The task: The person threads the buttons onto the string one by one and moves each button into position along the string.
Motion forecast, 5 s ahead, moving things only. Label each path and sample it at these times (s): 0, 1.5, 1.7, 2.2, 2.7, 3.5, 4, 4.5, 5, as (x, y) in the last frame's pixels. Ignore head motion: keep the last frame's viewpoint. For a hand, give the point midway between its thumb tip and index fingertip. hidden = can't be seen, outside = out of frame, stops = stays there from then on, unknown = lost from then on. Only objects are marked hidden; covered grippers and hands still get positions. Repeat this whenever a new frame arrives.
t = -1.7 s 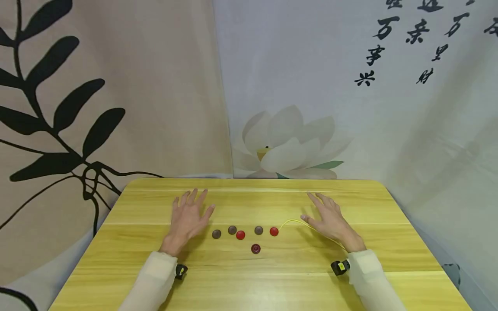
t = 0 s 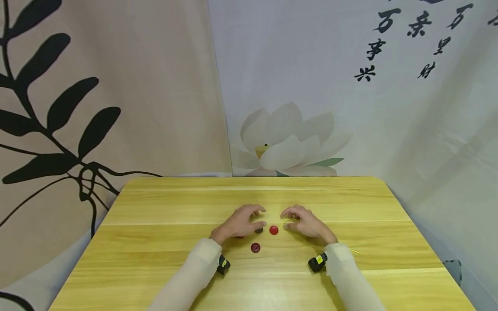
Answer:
red button: (274, 230) (274, 230) (273, 230) (275, 228) (274, 225) (272, 213) stops
left hand: (262, 217) (269, 229) (269, 230) (268, 228) (267, 223) (265, 214) stops
right hand: (277, 222) (279, 225) (280, 224) (282, 221) (282, 214) (284, 211) (281, 212) (278, 214) (276, 214)

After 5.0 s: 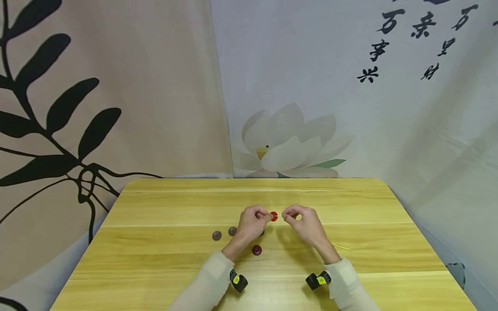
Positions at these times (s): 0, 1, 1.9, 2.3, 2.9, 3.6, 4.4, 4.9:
right hand: (278, 216) (275, 216) (272, 215) (266, 218) stops

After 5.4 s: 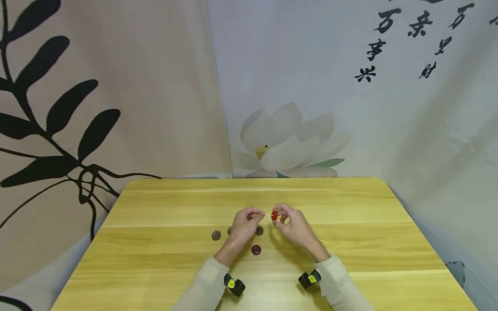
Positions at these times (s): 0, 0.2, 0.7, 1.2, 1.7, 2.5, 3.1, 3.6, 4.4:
red button: (275, 216) (275, 216) (277, 216) (280, 216) (285, 217) (290, 218) (293, 221) stops
yellow string: (298, 228) (297, 228) (294, 227) (292, 225) (291, 221) stops
left hand: (260, 214) (258, 213) (256, 213) (253, 213) (249, 213) (243, 210) stops
right hand: (268, 217) (269, 217) (271, 217) (274, 217) (278, 218) (283, 218) (287, 221) stops

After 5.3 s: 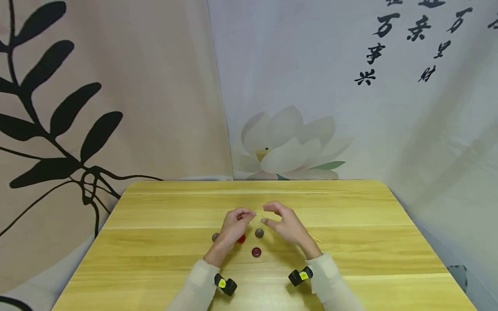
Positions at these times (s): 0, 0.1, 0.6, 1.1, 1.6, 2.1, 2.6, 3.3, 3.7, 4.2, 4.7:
left hand: (250, 213) (251, 213) (252, 213) (253, 214) (255, 215) (256, 218) (256, 222) (256, 228) (256, 232) unknown
right hand: (258, 213) (256, 213) (256, 215) (259, 218) (261, 217) (267, 214) (270, 212) stops

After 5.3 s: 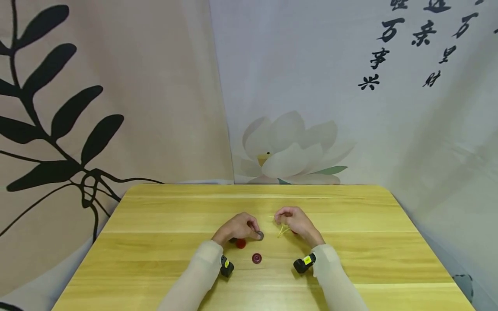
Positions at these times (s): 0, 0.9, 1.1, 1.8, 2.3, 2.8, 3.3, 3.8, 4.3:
gray-brown button: (259, 235) (257, 234) (257, 231) (254, 219) (253, 215) (253, 214) (257, 215) stops
yellow string: (283, 230) (282, 227) (282, 227) (285, 225) (282, 219) stops
left hand: (255, 236) (253, 231) (251, 228) (249, 217) (247, 213) (247, 212) (250, 213) stops

